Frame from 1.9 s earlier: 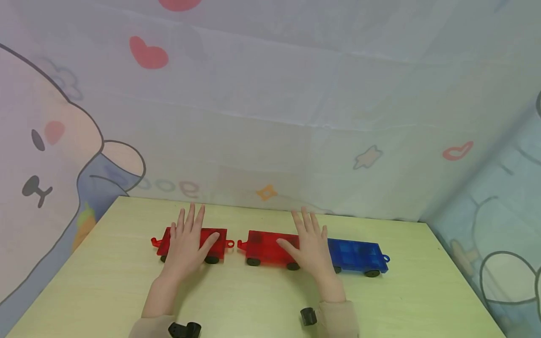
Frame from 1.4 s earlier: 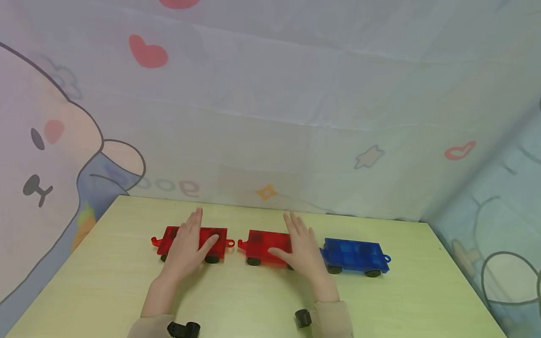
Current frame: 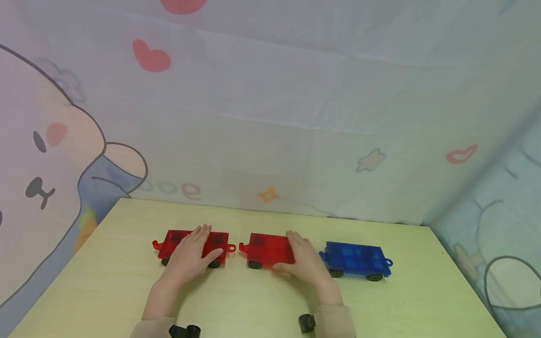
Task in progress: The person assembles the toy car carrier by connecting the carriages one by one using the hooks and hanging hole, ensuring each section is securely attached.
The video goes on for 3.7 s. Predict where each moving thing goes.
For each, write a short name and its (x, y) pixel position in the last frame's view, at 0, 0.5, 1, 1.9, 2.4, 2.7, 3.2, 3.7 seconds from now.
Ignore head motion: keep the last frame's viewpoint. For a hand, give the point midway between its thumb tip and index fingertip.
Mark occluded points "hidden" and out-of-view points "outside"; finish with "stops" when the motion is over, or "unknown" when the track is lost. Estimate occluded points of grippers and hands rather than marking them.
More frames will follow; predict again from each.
left hand: (219, 235) (218, 241) (216, 247) (217, 251) (211, 251) stops

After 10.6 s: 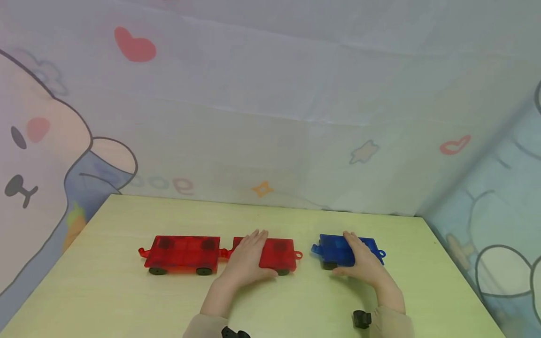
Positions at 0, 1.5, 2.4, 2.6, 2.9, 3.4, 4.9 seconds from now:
blue toy train carriage: (350, 252) (351, 257) (350, 257) (349, 257) (349, 258) (345, 257) (336, 257)

